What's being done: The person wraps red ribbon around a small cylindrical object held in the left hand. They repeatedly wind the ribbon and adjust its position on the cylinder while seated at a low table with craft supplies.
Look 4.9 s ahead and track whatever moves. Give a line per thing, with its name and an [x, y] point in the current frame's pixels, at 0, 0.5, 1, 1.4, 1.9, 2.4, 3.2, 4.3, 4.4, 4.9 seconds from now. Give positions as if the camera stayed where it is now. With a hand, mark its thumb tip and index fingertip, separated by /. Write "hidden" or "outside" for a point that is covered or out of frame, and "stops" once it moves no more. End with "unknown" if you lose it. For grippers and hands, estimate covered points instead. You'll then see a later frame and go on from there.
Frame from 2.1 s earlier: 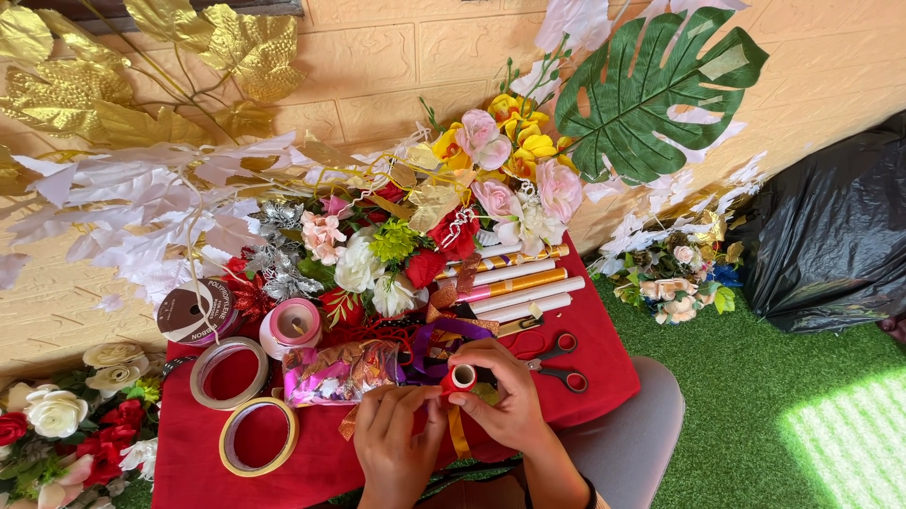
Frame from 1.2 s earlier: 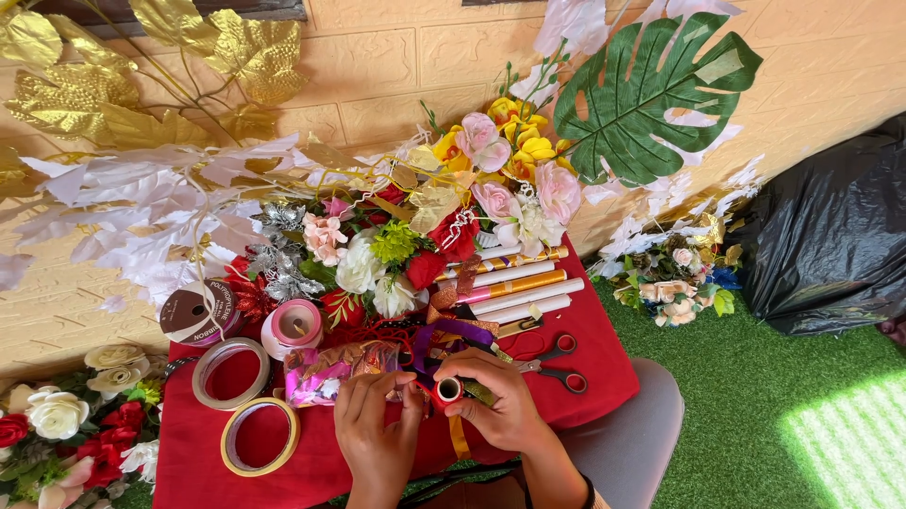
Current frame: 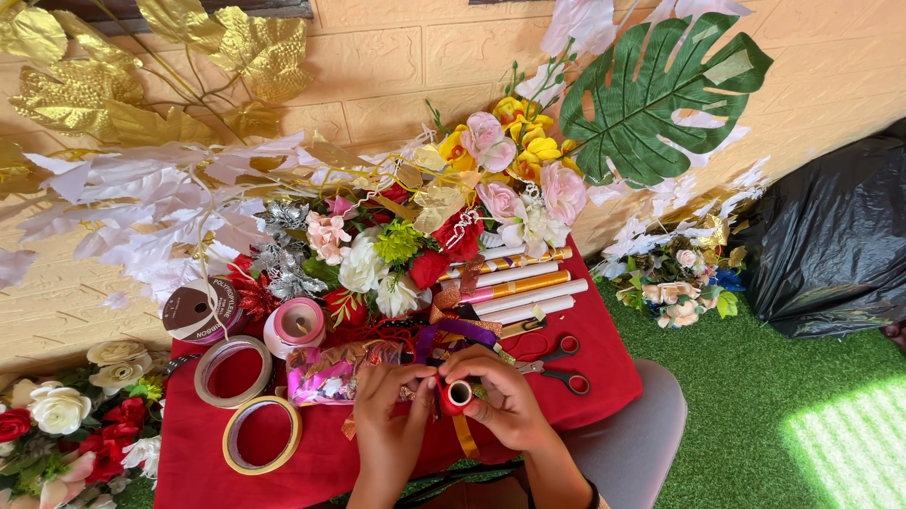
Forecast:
red-wrapped paper tube: [456, 396] [454, 399] [437, 395] [400, 383] [366, 386] [370, 407] [342, 400] [345, 408] [345, 409] [352, 403]
thin red ribbon: [440, 385] [442, 386] [426, 399] [432, 387] [412, 389] [425, 388] [354, 400] [353, 414] [353, 414] [362, 406]
left hand: [434, 381]/[430, 370] [441, 382]/[443, 372] [457, 406]/[460, 374] [401, 379]/[416, 373] [357, 383]/[374, 370] [360, 397]/[374, 396] [359, 392]/[370, 395] [367, 392]/[370, 398] [366, 394]/[372, 398] [376, 387]/[380, 396]
right hand: [465, 404]/[447, 378] [461, 410]/[447, 383] [448, 407]/[429, 373] [446, 386]/[425, 371] [428, 389]/[419, 383] [444, 375]/[439, 376] [506, 339]/[500, 337] [582, 316]/[578, 318] [586, 322]/[578, 312] [581, 311]/[580, 316]

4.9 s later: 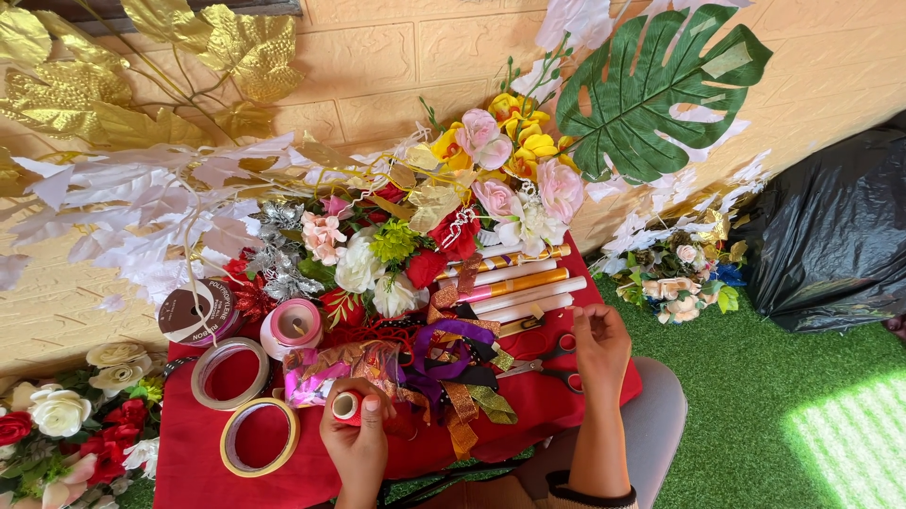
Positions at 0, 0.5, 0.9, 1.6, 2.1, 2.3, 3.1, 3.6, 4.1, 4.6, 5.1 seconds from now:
red-wrapped paper tube: [350, 407] [355, 406] [371, 410] [352, 407] [358, 411] [365, 418] [387, 417] [393, 413] [405, 415] [413, 395] [419, 395]
thin red ribbon: [360, 410] [365, 409] [384, 407] [393, 400] [390, 402] [392, 403] [411, 408] [423, 423] [439, 410] [446, 396] [449, 391]
left hand: [373, 391]/[378, 399] [379, 391]/[382, 397] [398, 399]/[398, 403] [373, 396]/[384, 398] [381, 403]/[389, 398] [385, 413]/[399, 394] [403, 429]/[416, 404] [407, 426]/[413, 411] [417, 427]/[421, 410] [412, 408]/[405, 380] [428, 409]/[402, 382]
right hand: [580, 310]/[580, 316] [578, 314]/[575, 308] [449, 389]/[437, 363] [414, 401]/[406, 370] [413, 399]/[411, 404] [410, 405]/[405, 392] [425, 410]/[425, 411] [438, 435]/[437, 436] [464, 413]/[466, 427] [477, 414]/[468, 407] [480, 410]/[469, 408]

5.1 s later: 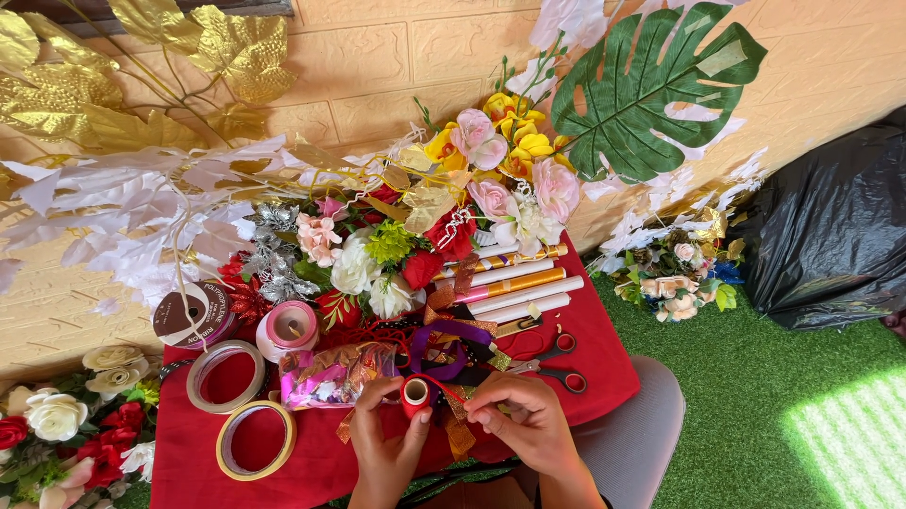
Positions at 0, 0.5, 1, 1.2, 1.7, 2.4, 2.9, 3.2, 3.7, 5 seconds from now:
red-wrapped paper tube: [416, 394] [421, 396] [419, 393] [418, 392] [418, 405] [415, 405] [417, 407] [404, 408] [402, 402] [403, 398]
thin red ribbon: [446, 390] [442, 385] [439, 393] [435, 389] [427, 376] [429, 377] [428, 379] [418, 379] [415, 374] [417, 382]
left hand: [425, 408]/[399, 382] [429, 412]/[403, 408] [426, 410]/[409, 405] [426, 410]/[407, 404] [422, 417]/[404, 390] [414, 411]/[415, 383] [416, 414]/[415, 385] [410, 422]/[396, 417] [411, 415]/[402, 413] [401, 420]/[391, 407]
right hand: [477, 409]/[466, 407] [463, 404]/[454, 400] [468, 411]/[446, 412] [460, 413]/[441, 412] [444, 403]/[429, 391] [431, 414]/[422, 400] [434, 417]/[427, 401] [423, 425]/[413, 403] [414, 421]/[410, 400] [410, 414]/[407, 401]

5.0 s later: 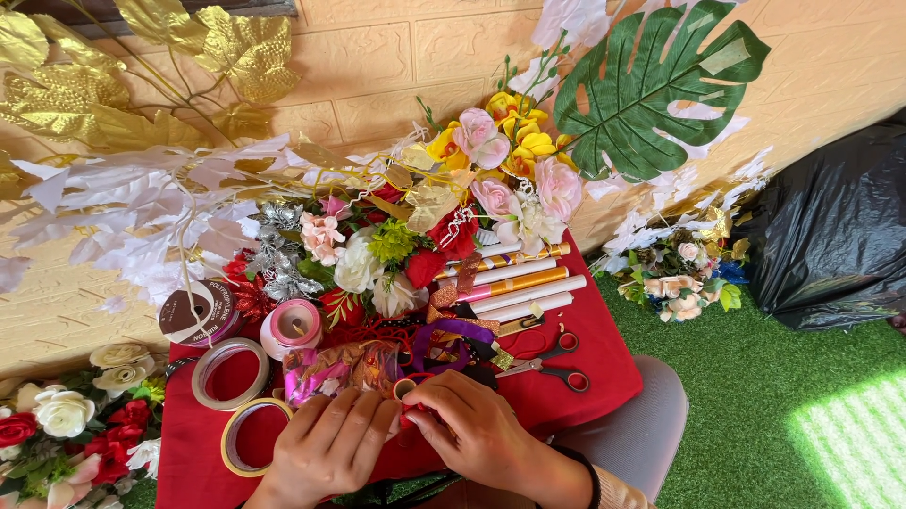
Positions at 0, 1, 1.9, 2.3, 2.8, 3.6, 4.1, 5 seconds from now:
thin red ribbon: [419, 378] [421, 380] [414, 380] [420, 395] [429, 399] [432, 419] [438, 415] [425, 390]
right hand: [411, 410]/[409, 397] [407, 416]/[410, 406] [426, 414]/[405, 401] [437, 415]/[413, 426] [447, 431]/[438, 418] [447, 442]/[430, 407] [444, 446]/[441, 436] [430, 406]/[430, 366]

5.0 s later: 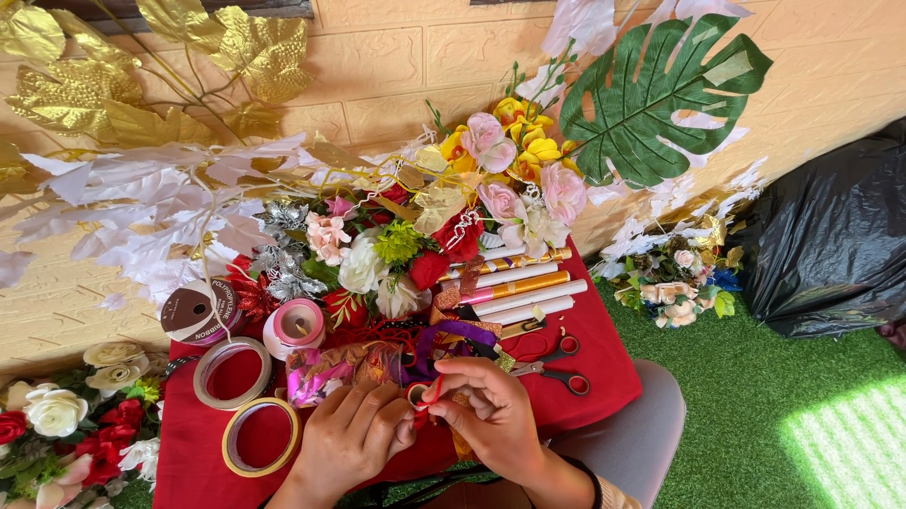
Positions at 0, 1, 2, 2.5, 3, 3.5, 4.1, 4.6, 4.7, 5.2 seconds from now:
red-wrapped paper tube: [419, 397] [414, 398] [408, 390] [402, 392] [404, 396] [405, 403] [409, 401] [401, 417] stops
thin red ribbon: [430, 392] [419, 406] [421, 380] [405, 405] [407, 405] [409, 413] [399, 429] [391, 422] [390, 423] [393, 433]
left hand: [414, 414]/[402, 406] [411, 415]/[400, 405] [404, 409]/[390, 399] [411, 412]/[391, 406] [409, 414]/[396, 407] [416, 423]/[397, 413] [396, 444]/[385, 429] [397, 434]/[392, 428] stops
right hand: [436, 407]/[436, 368] [420, 418]/[415, 390] [405, 417]/[392, 406] [409, 410]/[398, 381] [422, 411]/[404, 376] [417, 421]/[401, 385] [412, 430]/[395, 416] [416, 431]/[408, 399] [416, 432]/[404, 400] [418, 424]/[422, 392]

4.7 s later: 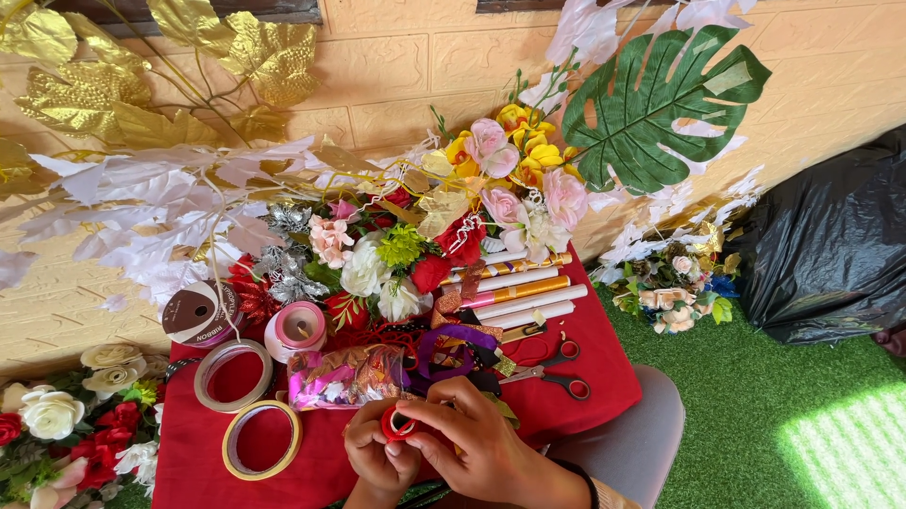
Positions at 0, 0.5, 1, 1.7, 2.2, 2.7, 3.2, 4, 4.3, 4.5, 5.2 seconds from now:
red-wrapped paper tube: [401, 421] [401, 421] [404, 421] [410, 416] [411, 414] [416, 409] [416, 405] [420, 396] stops
thin red ribbon: [391, 427] [394, 437] [398, 438] [400, 432] [401, 429] [401, 438] [387, 435] [379, 419] [396, 412] [400, 412] [406, 413]
left hand: [397, 440]/[396, 435] [399, 442]/[395, 438] [402, 445]/[399, 434] [403, 438]/[394, 424] [406, 434]/[395, 420] [395, 449]/[390, 437] [371, 448]/[370, 443] [362, 431]/[362, 435] [349, 435]/[370, 403] [395, 420]/[392, 414] [403, 417]/[399, 408]
right hand: [417, 436]/[405, 404] [420, 427]/[423, 396] [419, 445]/[412, 408] [416, 426]/[407, 399] [407, 439]/[403, 391] [411, 426]/[406, 388] [412, 422]/[411, 387] [415, 411]/[417, 380] [417, 409]/[418, 381] [414, 412]/[416, 381] [424, 412]/[414, 379]

